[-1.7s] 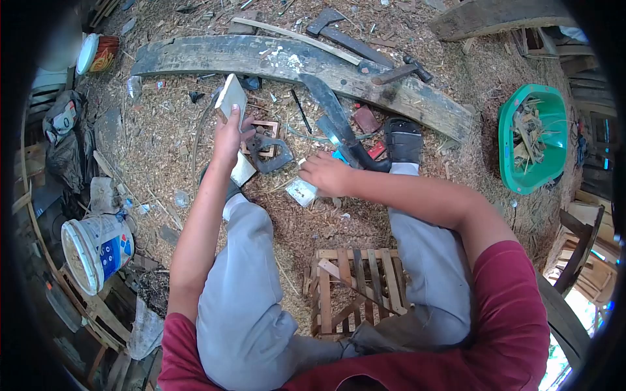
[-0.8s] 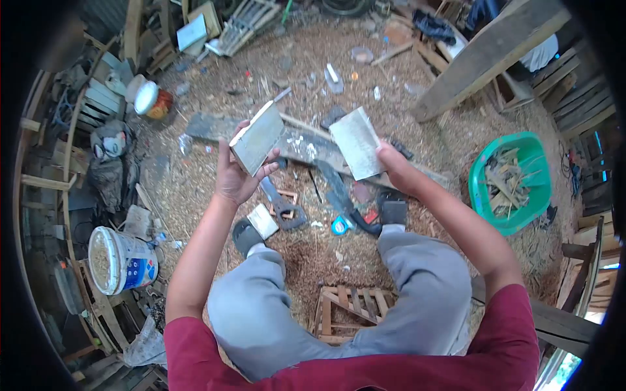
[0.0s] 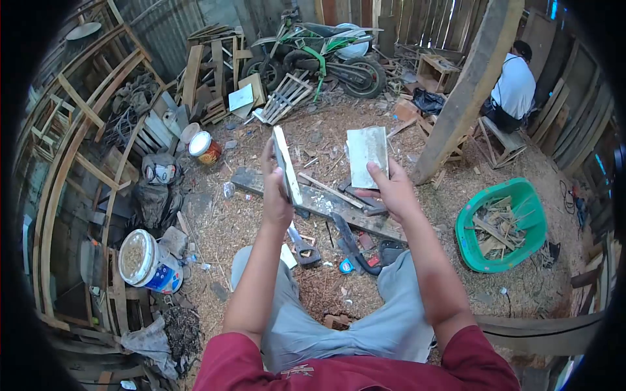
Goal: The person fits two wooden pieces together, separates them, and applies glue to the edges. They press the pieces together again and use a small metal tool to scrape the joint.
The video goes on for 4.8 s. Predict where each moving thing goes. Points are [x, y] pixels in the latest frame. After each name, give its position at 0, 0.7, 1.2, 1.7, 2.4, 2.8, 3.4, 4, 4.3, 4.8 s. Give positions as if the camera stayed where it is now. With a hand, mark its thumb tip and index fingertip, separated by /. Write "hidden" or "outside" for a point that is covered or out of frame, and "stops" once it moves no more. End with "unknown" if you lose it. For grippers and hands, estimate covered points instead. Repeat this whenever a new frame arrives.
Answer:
pale mint-painted wooden piece: [287, 166] [296, 197] [290, 214] [289, 214] [294, 215] [295, 217] [287, 228] [288, 236] stops
weathered gray-white wooden piece: [368, 156] [326, 173] [315, 187] [314, 185] [336, 186] [326, 197] [308, 215] [313, 219] [313, 222] [313, 225]
left hand: [286, 173]/[274, 145] [285, 177]/[280, 185] [285, 192]/[285, 189] [282, 193]/[279, 201] [287, 199]/[278, 205] [288, 199]/[281, 203] [281, 201]/[281, 210] [283, 208]/[283, 218] [283, 208]/[281, 219] [285, 211]/[280, 223]
right hand: [369, 163]/[366, 155] [348, 186]/[327, 165] [333, 197]/[307, 176] [330, 195]/[313, 174] [336, 178]/[349, 163] [321, 192]/[328, 171] [305, 253]/[308, 204] [313, 256]/[306, 195] [311, 255]/[304, 199] [311, 259]/[306, 205]

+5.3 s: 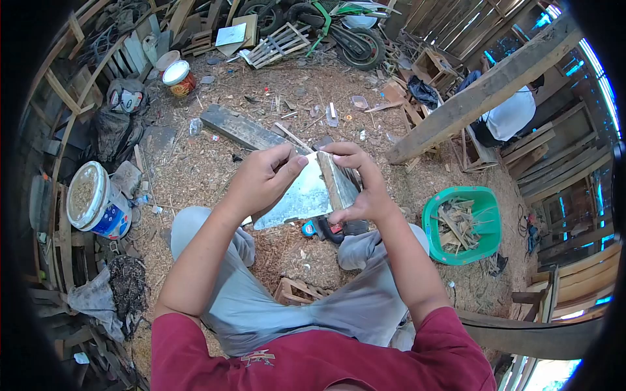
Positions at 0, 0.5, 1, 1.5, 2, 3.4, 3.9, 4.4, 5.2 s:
pale mint-painted wooden piece: [296, 195] [306, 207] [312, 230] [310, 240] [313, 241] [330, 187] [312, 158] [301, 135] [328, 159]
weathered gray-white wooden piece: [337, 184] [346, 200] [350, 223] [348, 235] [351, 237] [380, 191] [394, 179] [381, 189] [381, 178]
left hand: [301, 160]/[284, 172] [313, 178]/[294, 186] [321, 208]/[300, 204] [320, 230]/[299, 213] [322, 230]/[303, 213] [314, 188]/[329, 153] [298, 170]/[303, 145] [287, 148]/[287, 135] [305, 172]/[314, 162]
right hand: [325, 224]/[336, 160] [334, 246]/[344, 177] [342, 273]/[351, 199] [341, 251]/[351, 216] [344, 241]/[353, 218] [355, 226]/[390, 171] [365, 211]/[403, 158] [355, 221]/[387, 165] [356, 203]/[382, 147]

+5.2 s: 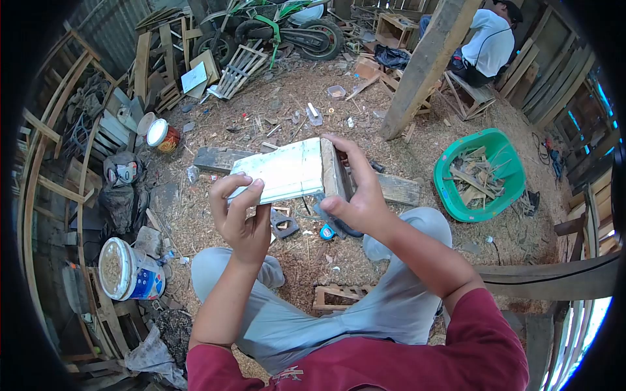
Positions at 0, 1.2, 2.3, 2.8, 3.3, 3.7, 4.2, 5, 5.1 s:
pale mint-painted wooden piece: [279, 173] [281, 179] [264, 167] [247, 165] [262, 166] [265, 174] [266, 170] stops
weathered gray-white wooden piece: [335, 173] [331, 172] [370, 132] [322, 167] [315, 188] [319, 192] [319, 186] [337, 153] [337, 153]
left hand: [265, 193]/[261, 184] [263, 200]/[260, 194] [252, 184]/[240, 178] [244, 177]/[235, 174] [243, 188]/[233, 181] [246, 193]/[237, 186] [254, 183]/[246, 177] [254, 175]/[245, 169] [253, 176]/[246, 173]
right hand: [312, 209]/[329, 138] [314, 222]/[328, 139] [399, 151]/[415, 133] [334, 197]/[350, 176] [315, 225]/[288, 184] [321, 259]/[306, 193] [305, 225]/[320, 144] [355, 142]/[365, 131] [355, 142]/[365, 131]

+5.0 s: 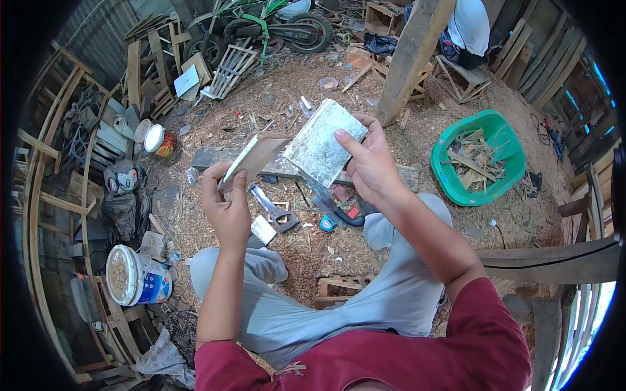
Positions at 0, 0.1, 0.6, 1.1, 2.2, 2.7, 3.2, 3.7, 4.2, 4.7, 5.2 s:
pale mint-painted wooden piece: [254, 159] [254, 160] [212, 161] [178, 189] [168, 192] [187, 155] [241, 163] [247, 112] [259, 139] [279, 181] [260, 176]
weathered gray-white wooden piece: [324, 143] [324, 143] [314, 165] [301, 239] [292, 241] stops
weathered gray-white wooden piece: [263, 230] [263, 230] [263, 230] [263, 230] [242, 203] [253, 103] [301, 101] [347, 87] [348, 104] [332, 142] [310, 126]
left hand: [241, 170]/[232, 166] [240, 172]/[234, 169] [203, 174]/[200, 171] [169, 197]/[166, 196] [152, 204]/[159, 196] [176, 164]/[193, 153] [238, 172]/[232, 166] [252, 130]/[244, 135] [265, 150]/[257, 126] [278, 219]/[267, 167] [263, 212]/[246, 162]
right hand: [338, 130]/[350, 118] [338, 130]/[350, 118] [310, 155]/[320, 137] [286, 235]/[284, 229] [248, 202]/[247, 195] [278, 107]/[269, 86] [318, 74]/[321, 64] [359, 80]/[332, 59] [375, 73]/[323, 73] [338, 163]/[333, 126] [313, 137]/[315, 110]

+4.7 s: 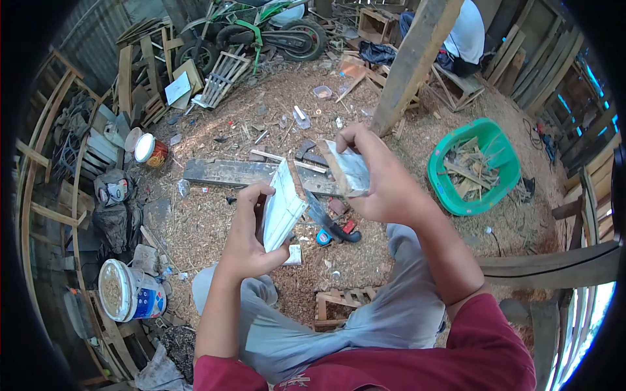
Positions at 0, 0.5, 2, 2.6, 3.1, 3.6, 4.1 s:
pale mint-painted wooden piece: [283, 205] [264, 199] [281, 185] [285, 194] [291, 196] [250, 173] [225, 184]
weathered gray-white wooden piece: [345, 169] [323, 150] [341, 160] [335, 159] [330, 164] [314, 196] [307, 259]
left hand: [282, 245]/[270, 191] [266, 238]/[247, 186] [273, 211]/[278, 176] [279, 220]/[289, 181] [283, 227]/[289, 184] [252, 197]/[239, 168] [233, 201]/[214, 186]
right hand: [347, 188]/[343, 150] [321, 160]/[324, 131] [329, 157]/[336, 130] [332, 184]/[325, 127] [328, 190]/[314, 125] [311, 216]/[305, 171] [312, 274]/[300, 250]

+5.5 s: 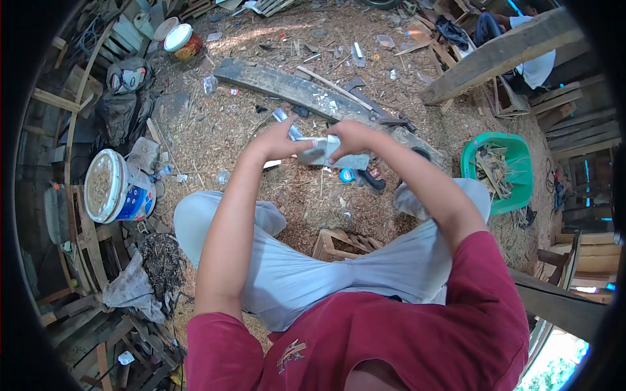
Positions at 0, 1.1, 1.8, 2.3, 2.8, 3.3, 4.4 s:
weathered gray-white wooden piece: [313, 152] [344, 87] [347, 101] [349, 114] [329, 81] [358, 115] [360, 146]
weathered gray-white wooden piece: [347, 156] [456, 127] [443, 125] [441, 132] [454, 118] [458, 126] [462, 147]
left hand: [313, 147]/[297, 120] [371, 107]/[368, 88] [370, 124]/[385, 69] [379, 134]/[396, 77] [364, 90]/[343, 54] [405, 131]/[416, 124] [413, 159]/[432, 142]
right hand: [334, 163]/[331, 142] [467, 94]/[442, 117] [428, 146]/[447, 90] [427, 157]/[449, 110] [435, 134]/[461, 92] [469, 116]/[441, 92] [462, 156]/[445, 107]

